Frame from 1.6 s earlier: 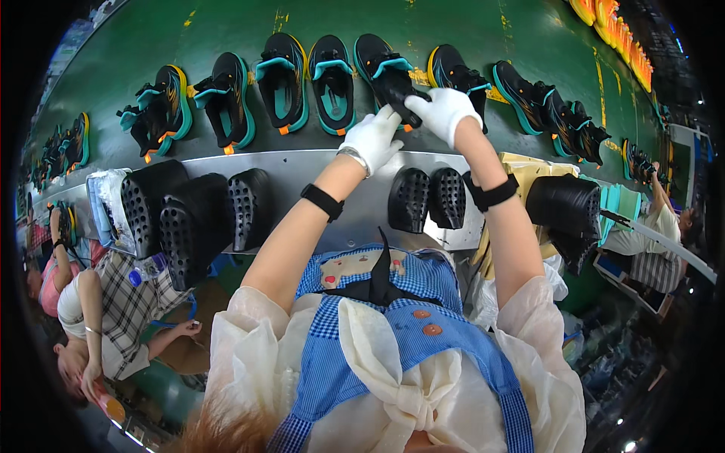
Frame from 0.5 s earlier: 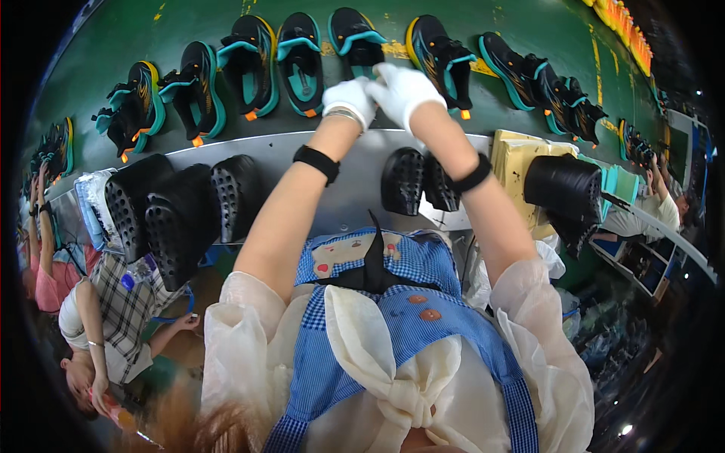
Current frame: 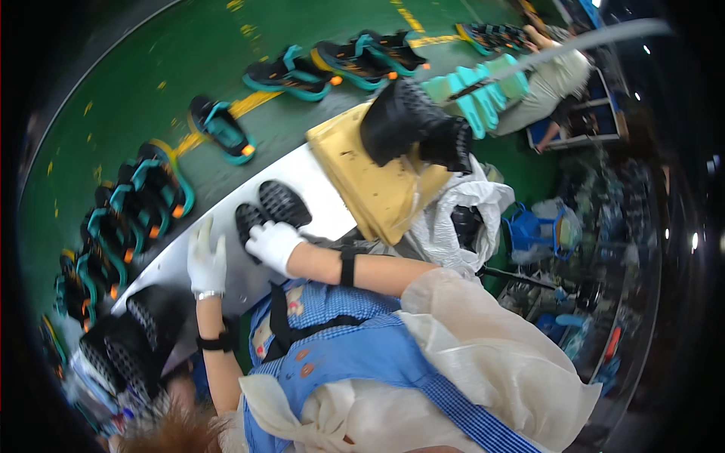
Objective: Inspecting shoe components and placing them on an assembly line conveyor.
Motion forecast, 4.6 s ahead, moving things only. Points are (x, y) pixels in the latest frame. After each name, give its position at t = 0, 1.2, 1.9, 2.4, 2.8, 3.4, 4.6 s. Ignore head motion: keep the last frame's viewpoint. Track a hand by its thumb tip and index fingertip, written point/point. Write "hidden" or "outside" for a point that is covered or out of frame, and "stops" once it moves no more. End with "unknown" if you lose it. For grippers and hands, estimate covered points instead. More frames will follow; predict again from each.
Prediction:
black and teal sneaker: (221, 128) (221, 128) (221, 128) (202, 135) (203, 134) (206, 134) (185, 158)
black perforated shoe insert: (252, 225) (260, 234) (224, 220) (230, 146) hidden hidden hidden
black perforated shoe insert: (285, 204) (285, 204) (285, 204) (285, 204) (285, 204) (285, 204) (308, 190)
left hand: (218, 240)/(208, 218) (240, 237)/(237, 230) (192, 187)/(199, 185) (234, 174)/(227, 155) (243, 167)/(235, 161) (244, 165)/(242, 167) (257, 226)/(247, 207)
right hand: (271, 256)/(260, 249) (278, 258)/(264, 235) (219, 236)/(234, 203) (237, 145)/(256, 143) (211, 145)/(226, 139) (216, 136)/(224, 135) (330, 214)/(320, 186)

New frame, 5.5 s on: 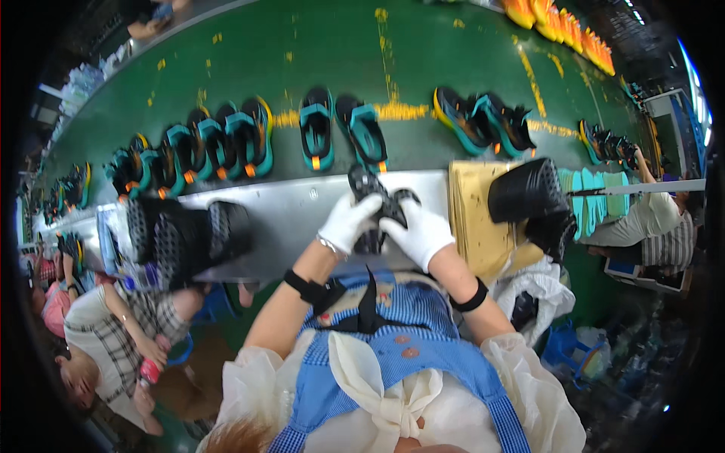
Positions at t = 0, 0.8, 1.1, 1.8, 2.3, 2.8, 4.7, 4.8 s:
black and teal sneaker: (361, 131) (356, 122) (351, 126) (356, 126) (356, 136) (362, 136) (368, 155) (368, 155)
left hand: (376, 197)/(382, 190) (376, 176)/(372, 169) (383, 182)/(382, 173) (381, 186)/(382, 178) (366, 174)/(359, 170) (341, 163)/(336, 152) (322, 302)/(328, 302) (352, 295)/(357, 295)
right hand: (385, 224)/(403, 212) (357, 142)/(367, 143) (354, 148)/(356, 149) (354, 149)/(360, 144) (402, 232)/(400, 223) (455, 275)/(453, 271) (467, 299)/(455, 285) (440, 291)/(420, 280)

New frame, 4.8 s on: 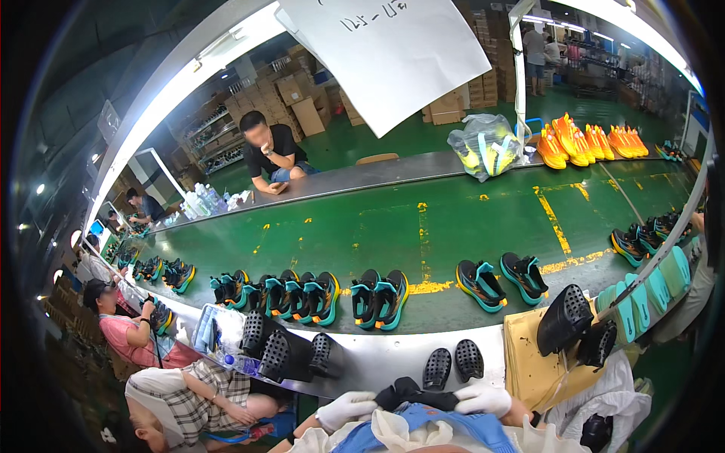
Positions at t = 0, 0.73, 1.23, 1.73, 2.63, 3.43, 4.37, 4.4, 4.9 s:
left hand: (377, 407)/(384, 411) (376, 424)/(383, 417) unknown
right hand: (457, 412)/(442, 405) (441, 406)/(439, 404) (445, 394)/(442, 396) (443, 397)/(441, 398) (442, 400)/(441, 399) (474, 375)/(475, 371) stops

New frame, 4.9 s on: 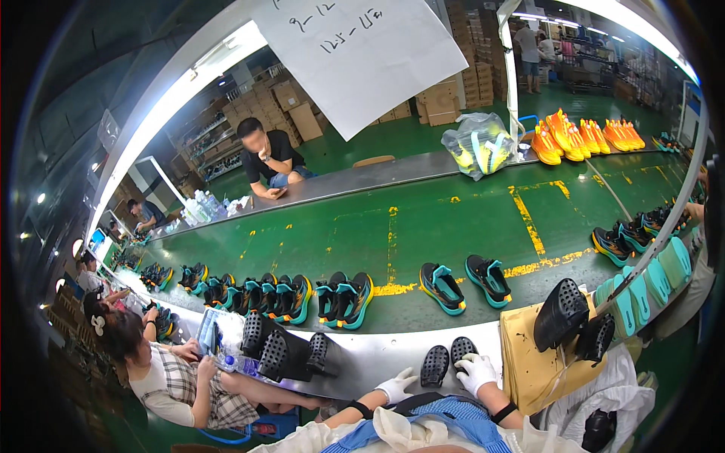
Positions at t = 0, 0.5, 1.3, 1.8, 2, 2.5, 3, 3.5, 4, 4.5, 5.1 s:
right hand: (458, 374)/(457, 367) (458, 373)/(458, 366) (461, 374)/(460, 366) (463, 373)/(461, 366) (465, 372)/(463, 365) (467, 372)/(465, 365) (470, 371)/(468, 363) (473, 370)/(471, 364) (477, 369)/(474, 362) (479, 369)/(477, 362) (483, 368)/(480, 361)

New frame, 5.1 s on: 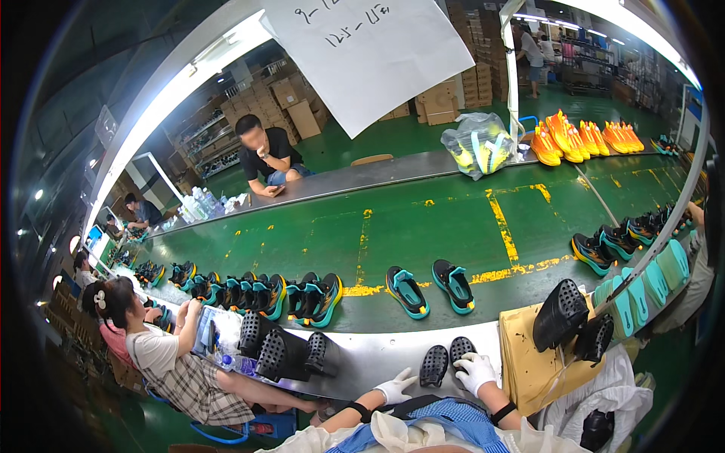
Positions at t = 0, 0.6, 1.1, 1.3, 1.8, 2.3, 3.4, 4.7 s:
right hand: (457, 374)/(456, 366) (462, 373)/(460, 366) (463, 373)/(461, 366) (463, 374)/(461, 366) (466, 374)/(464, 366) (468, 373)/(466, 366) (474, 373)/(472, 365) (480, 372)/(477, 365)

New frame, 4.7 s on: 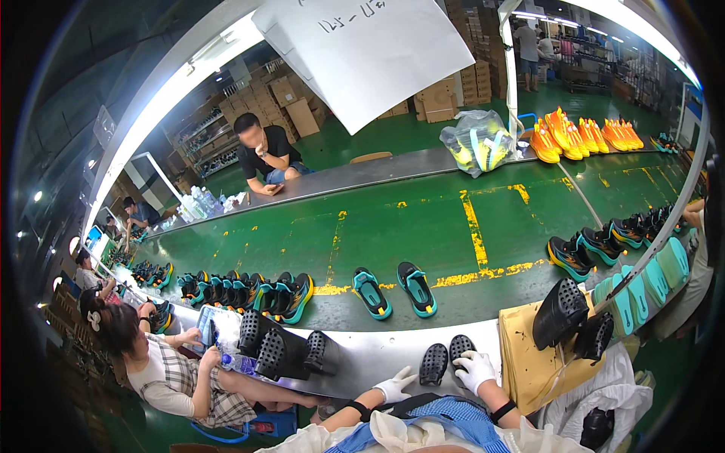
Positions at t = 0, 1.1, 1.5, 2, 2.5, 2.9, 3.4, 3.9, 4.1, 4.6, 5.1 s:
white paper sheet with handwritten numbers: (366, 36) (366, 36) (366, 36) (366, 36) (366, 36) (366, 36) (366, 36) (435, 24) stops
right hand: (457, 372)/(455, 364) (464, 369)/(462, 363) (467, 369)/(467, 361) (469, 370)/(474, 356) (487, 346)/(488, 328) (498, 224)/(494, 197) (479, 97)/(455, 105) (463, 74)/(454, 64) (452, 75)/(450, 60) (433, 81)/(439, 77) (440, 85)/(444, 94)

